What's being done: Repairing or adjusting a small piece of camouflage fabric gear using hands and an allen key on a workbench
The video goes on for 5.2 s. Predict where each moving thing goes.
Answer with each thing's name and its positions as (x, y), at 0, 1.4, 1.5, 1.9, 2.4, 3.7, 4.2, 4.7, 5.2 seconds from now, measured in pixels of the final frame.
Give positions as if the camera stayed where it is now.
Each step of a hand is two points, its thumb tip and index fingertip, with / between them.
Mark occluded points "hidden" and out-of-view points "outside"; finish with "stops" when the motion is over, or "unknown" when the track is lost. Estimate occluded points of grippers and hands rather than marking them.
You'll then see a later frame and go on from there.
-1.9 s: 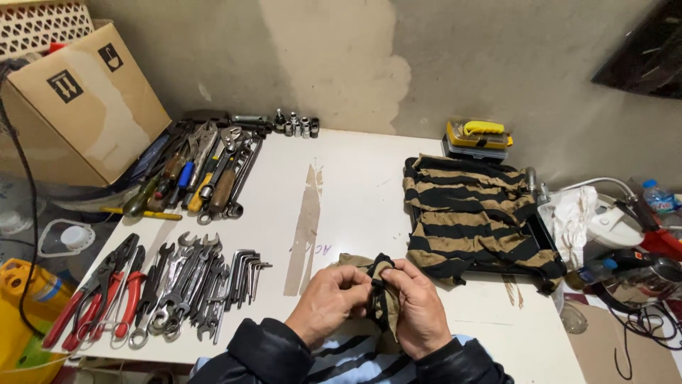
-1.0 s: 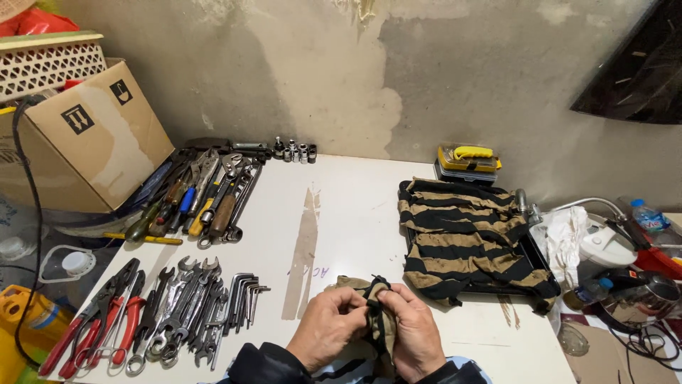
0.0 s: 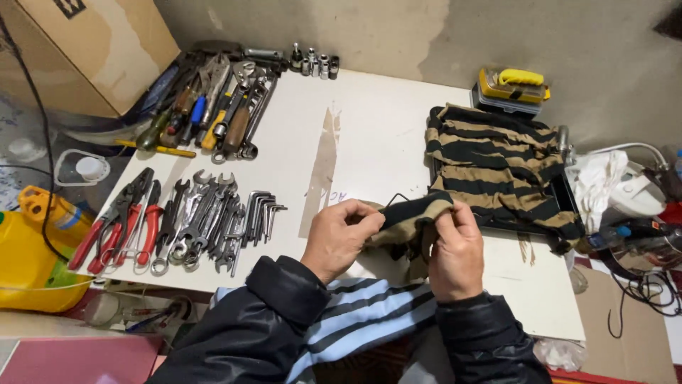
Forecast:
small tan and black striped rag: (405, 226) (386, 244) (387, 248) (378, 247) (377, 250) (388, 244) (383, 252) (365, 252) (381, 246)
small allen key: (395, 198) hidden hidden (370, 210) hidden (374, 222) (374, 229) (369, 231) (365, 233)
left hand: (385, 221)/(380, 217) (377, 238)/(381, 234) (377, 234)/(381, 231) (372, 222)/(368, 218) (373, 227)/(367, 217) (365, 226)/(365, 227) (369, 229)/(371, 229) (360, 234)/(359, 241) (351, 233)/(350, 241)
right hand: (439, 205)/(435, 201) (392, 227)/(387, 239) (397, 225)/(390, 227) (384, 233)/(377, 232) (379, 240)/(378, 230) (401, 222)/(395, 214) (396, 245)/(389, 243) (377, 241)/(360, 223) (408, 227)/(408, 212)

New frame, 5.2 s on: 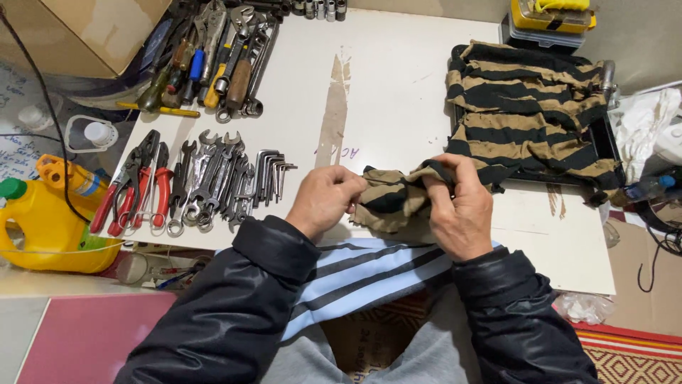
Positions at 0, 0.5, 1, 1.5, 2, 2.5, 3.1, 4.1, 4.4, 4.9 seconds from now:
small tan and black striped rag: (395, 198) (378, 189) (373, 185) (381, 194) (379, 198) (375, 198) (370, 197) (378, 200) stops
left hand: (363, 185)/(362, 193) (363, 202)/(365, 213) (353, 208)/(352, 219) (349, 190)/(353, 195) (358, 193)/(359, 195) (366, 198)/(366, 199) (357, 195)/(357, 201) (362, 198)/(364, 199) (365, 198)/(372, 190) (357, 191)/(358, 192)
right hand: (426, 176)/(427, 159) (377, 199)/(368, 188) (368, 204)/(357, 197) (402, 178)/(391, 167) (393, 205)/(385, 197) (379, 204)/(370, 202) (380, 193)/(369, 173) (388, 201)/(382, 189) (383, 200)/(378, 195) (386, 205)/(380, 202)

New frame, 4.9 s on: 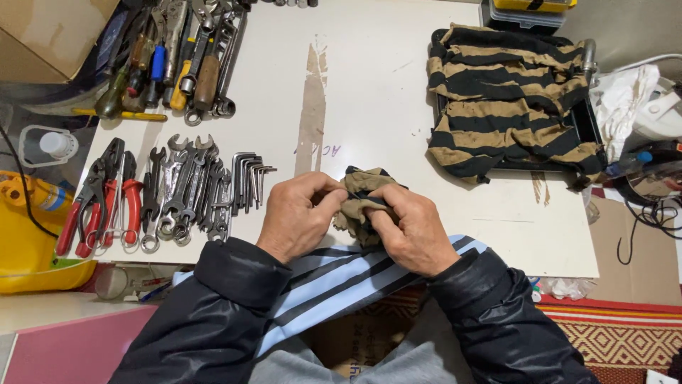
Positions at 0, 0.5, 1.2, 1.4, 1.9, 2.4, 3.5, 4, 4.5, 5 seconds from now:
small tan and black striped rag: (364, 202) (367, 199) (367, 193) (365, 195) (364, 199) (377, 200) (374, 204) (384, 204) (369, 212) (369, 205)
small allen key: (355, 196) (356, 197) (358, 198) (352, 194) (352, 197) hidden hidden hidden hidden (368, 193)
left hand: (342, 194)/(343, 195) (353, 201)/(361, 199) (351, 203)/(354, 198) (343, 199)/(346, 193) (344, 205)/(347, 202) (360, 208)/(365, 218) (358, 195)/(361, 200) (360, 203)/(366, 208) (358, 200)/(353, 208) (356, 200)/(360, 207)
right hand: (373, 208)/(367, 205) (374, 200)/(365, 194) (369, 201)/(364, 197) (369, 205)/(363, 200) (374, 197)/(369, 190) (388, 191)/(381, 187) (390, 181)/(379, 182) (403, 170)/(397, 175) (378, 184)/(372, 189) (382, 185)/(368, 187)

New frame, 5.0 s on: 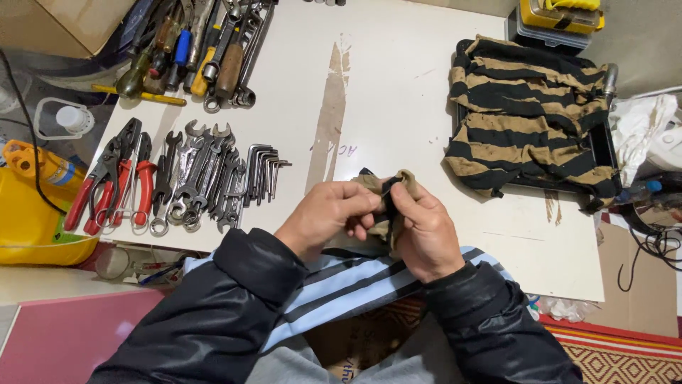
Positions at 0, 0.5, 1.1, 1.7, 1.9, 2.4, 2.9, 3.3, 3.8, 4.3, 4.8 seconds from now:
small tan and black striped rag: (386, 205) (387, 207) (393, 213) (391, 213) (391, 209) (407, 203) (404, 206) (385, 207) (397, 208) (394, 213) (390, 213)
left hand: (373, 199)/(376, 206) (368, 202)/(372, 208) (377, 213)/(378, 219) (372, 196)/(374, 203) (376, 200)/(378, 207) (380, 207)/(381, 216) (380, 211)/(383, 218) (382, 209)/(381, 215) (381, 212)/(385, 219) (390, 217)/(387, 222) (389, 210)/(392, 212)
right hand: (401, 186)/(386, 187) (398, 189)/(384, 170) (402, 194)/(401, 198) (403, 192)/(388, 172) (385, 202)/(381, 184) (441, 175)/(436, 167) (434, 172)/(428, 165) (381, 200)/(381, 190) (433, 178)/(413, 170) (410, 188)/(403, 191) (401, 189)/(396, 192)

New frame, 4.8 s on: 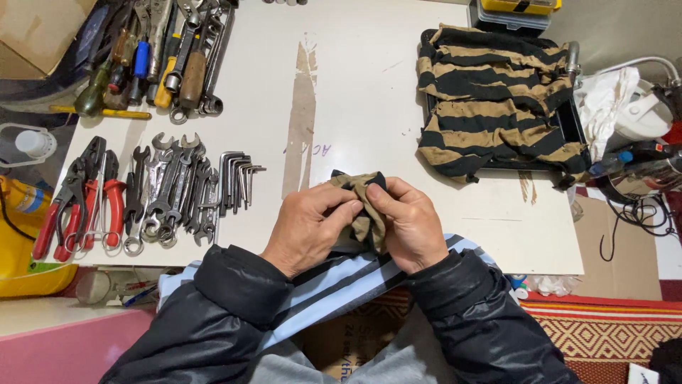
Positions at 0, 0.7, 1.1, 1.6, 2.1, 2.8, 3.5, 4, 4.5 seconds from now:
small tan and black striped rag: (363, 208) (362, 206) (371, 206) (373, 204) (377, 201) (365, 199) (363, 207) (387, 197) (374, 206)
left hand: (360, 205)/(364, 207) (349, 196)/(355, 200) (359, 200)/(363, 200) (356, 200)/(362, 203) (356, 203)/(364, 211) (351, 208)/(358, 217) (354, 198)/(360, 202) (346, 191)/(354, 196) (357, 195)/(363, 197)
right hand: (371, 183)/(368, 186) (370, 184)/(361, 185) (381, 182)/(376, 188) (386, 180)/(381, 184) (393, 174)/(389, 177) (376, 186)/(375, 201) (367, 188)/(362, 187) (413, 163)/(400, 170) (390, 176)/(381, 175)

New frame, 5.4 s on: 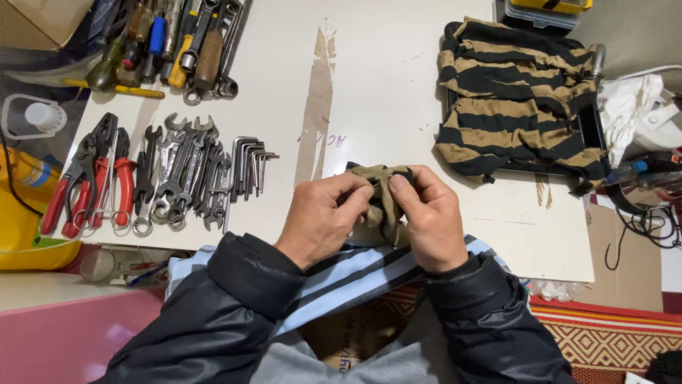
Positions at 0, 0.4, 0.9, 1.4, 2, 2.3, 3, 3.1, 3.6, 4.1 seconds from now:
small tan and black striped rag: (383, 201) (385, 204) (388, 207) (384, 202) (386, 200) (387, 182) (393, 189) (376, 183) (380, 194) (385, 192)
small allen key: (376, 185) hidden hidden hidden (347, 157) (370, 174) (384, 177) (383, 177) (379, 181) (375, 184)
left hand: (367, 191)/(376, 199) (370, 195)/(375, 189) (370, 195)/(372, 193) (369, 188)/(371, 184) (350, 159)/(356, 160) (366, 182)/(371, 184) (372, 199)/(376, 192) stops
right hand: (396, 176)/(392, 177) (393, 181)/(389, 190) (388, 183)/(389, 195) (391, 175)/(384, 179) (408, 165)/(396, 164) (423, 164)/(408, 147) (413, 166)/(413, 152) (373, 187)/(373, 171) (388, 184)/(388, 169) (398, 178)/(397, 161)

